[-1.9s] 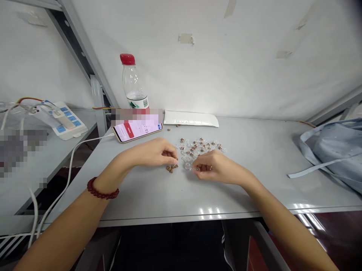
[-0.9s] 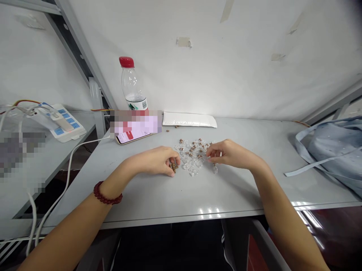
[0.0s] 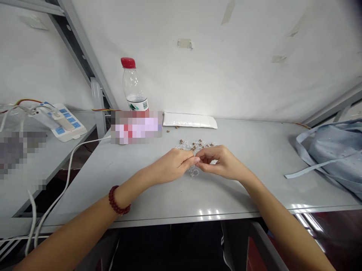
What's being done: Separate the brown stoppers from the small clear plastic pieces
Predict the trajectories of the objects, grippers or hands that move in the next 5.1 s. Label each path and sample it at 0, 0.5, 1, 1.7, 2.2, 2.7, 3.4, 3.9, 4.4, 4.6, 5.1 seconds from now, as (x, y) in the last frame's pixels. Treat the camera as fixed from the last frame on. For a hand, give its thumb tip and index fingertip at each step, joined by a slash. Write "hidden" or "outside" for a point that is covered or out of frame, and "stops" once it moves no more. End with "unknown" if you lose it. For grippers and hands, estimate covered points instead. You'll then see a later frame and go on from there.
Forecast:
small brown stopper: (196, 160) (194, 154) (177, 168) hidden hidden hidden hidden hidden hidden hidden hidden
small brown stopper: hidden hidden hidden (210, 156) (195, 154) (180, 156) (174, 166) hidden hidden hidden hidden
left hand: (198, 159)/(184, 168) (197, 152)/(178, 160) (182, 168)/(166, 170) (183, 172)/(183, 167) (194, 154)/(190, 159) (183, 159)/(179, 162) (176, 167)/(174, 165) (181, 160)/(182, 159) (180, 161)/(180, 163) (186, 156)/(186, 157) (185, 157)/(180, 164)
right hand: (199, 164)/(196, 167) (199, 159)/(201, 169) (201, 156)/(198, 158) (215, 161)/(212, 161) (200, 156)/(198, 155) (196, 157)/(195, 157) (197, 159)/(194, 161) (194, 156)/(189, 158) (196, 158)/(192, 156) (196, 156)/(195, 154) (192, 160)/(192, 161)

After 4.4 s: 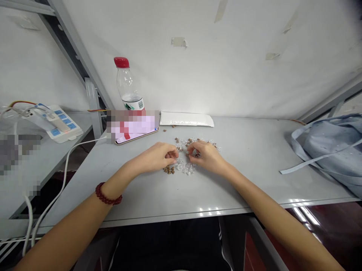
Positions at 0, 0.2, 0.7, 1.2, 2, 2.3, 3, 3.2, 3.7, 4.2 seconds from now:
small brown stopper: (188, 153) (189, 151) (183, 155) (171, 161) hidden hidden hidden hidden hidden hidden
small brown stopper: hidden hidden hidden hidden hidden (188, 150) (186, 151) (186, 151) (177, 160) hidden
left hand: (176, 160)/(177, 162) (182, 155)/(183, 156) (181, 155)/(176, 162) (172, 160)/(169, 161) (179, 153)/(180, 154) (180, 153)/(181, 152) (186, 150)/(187, 151) (187, 152)/(186, 153) (176, 158)/(177, 160) (175, 149)/(178, 150)

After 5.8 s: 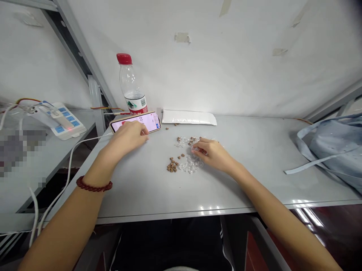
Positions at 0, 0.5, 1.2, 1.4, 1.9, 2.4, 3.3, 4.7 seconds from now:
small brown stopper: hidden hidden hidden hidden hidden (179, 137) (183, 142) (171, 185)
left hand: (147, 135)/(148, 136) (142, 140)/(143, 140) (170, 145)/(172, 150) (175, 145)/(180, 149) (177, 144)/(182, 147) (174, 143)/(177, 141) (185, 140)/(182, 148) (169, 156)/(170, 156)
right hand: (194, 150)/(193, 152) (195, 151)/(193, 153) (197, 145)/(193, 147) (197, 144)/(192, 144) (193, 146)/(191, 146) (185, 137)/(178, 138) (187, 143)/(183, 144) (186, 144)/(183, 144)

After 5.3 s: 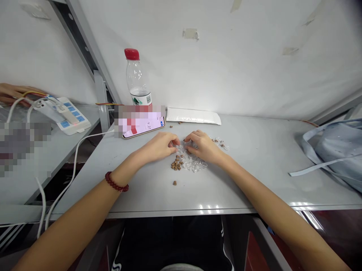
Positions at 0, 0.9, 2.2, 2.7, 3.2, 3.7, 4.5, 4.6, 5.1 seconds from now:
small brown stopper: hidden hidden hidden (191, 141) (186, 142) (183, 146) hidden hidden hidden
left hand: (178, 149)/(179, 147) (181, 139)/(181, 142) (179, 154)/(177, 150) (178, 141)/(176, 144) (184, 141)/(182, 149) (180, 147)/(180, 151) (176, 140)/(174, 144) (179, 143)/(177, 147) (180, 144)/(179, 148)
right hand: (188, 146)/(186, 144) (191, 147)/(189, 145) (195, 145)/(192, 145) (194, 144)/(194, 142) (189, 145)/(192, 148) (187, 146)/(186, 150) (194, 141)/(192, 144) (194, 142)/(192, 144) (196, 137)/(193, 134)

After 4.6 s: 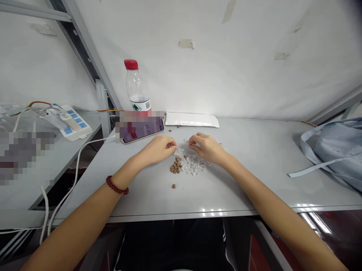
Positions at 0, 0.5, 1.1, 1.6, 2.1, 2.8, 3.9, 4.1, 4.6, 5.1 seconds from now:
small brown stopper: hidden (192, 139) (186, 138) (184, 149) (179, 167) hidden hidden hidden hidden hidden
small brown stopper: hidden hidden hidden hidden hidden (198, 140) (184, 145) (183, 150) (177, 165) hidden
left hand: (177, 147)/(176, 151) (178, 148)/(178, 151) (185, 145)/(182, 146) (184, 149)/(174, 158) (178, 167)/(167, 167) (180, 152)/(168, 154) (184, 148)/(180, 156) (185, 153)/(176, 160) (182, 165)/(171, 169) (187, 154)/(168, 161)
right hand: (193, 145)/(190, 148) (195, 141)/(191, 138) (187, 137)/(186, 135) (188, 142)/(186, 143) (191, 146)/(191, 146) (200, 141)/(194, 140) (186, 147)/(182, 145) (184, 151)/(182, 150) (196, 143)/(194, 142) (200, 139)/(193, 136)

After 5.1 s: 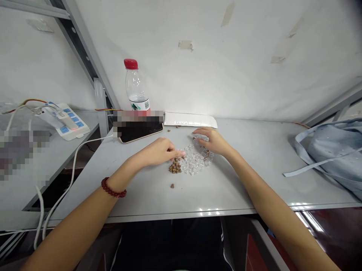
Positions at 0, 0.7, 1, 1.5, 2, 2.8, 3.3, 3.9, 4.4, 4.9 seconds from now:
small brown stopper: (196, 138) (186, 140) (184, 143) (178, 166) hidden hidden hidden hidden hidden hidden
small brown stopper: hidden hidden hidden hidden hidden (206, 158) (206, 160) (192, 154) hidden hidden
left hand: (186, 154)/(167, 161) (187, 142)/(180, 153) (186, 141)/(179, 154) (179, 165)/(166, 163) (181, 156)/(165, 155) (182, 156)/(170, 159) (185, 157)/(167, 157) (193, 154)/(176, 158) unknown
right hand: (198, 139)/(191, 136) (190, 140)/(182, 137) (184, 146)/(180, 146) (196, 145)/(193, 146) (206, 151)/(203, 152) (198, 149)/(201, 149) (212, 165)/(214, 168) (196, 158)/(196, 161) (205, 151)/(213, 155) (213, 158)/(215, 159)

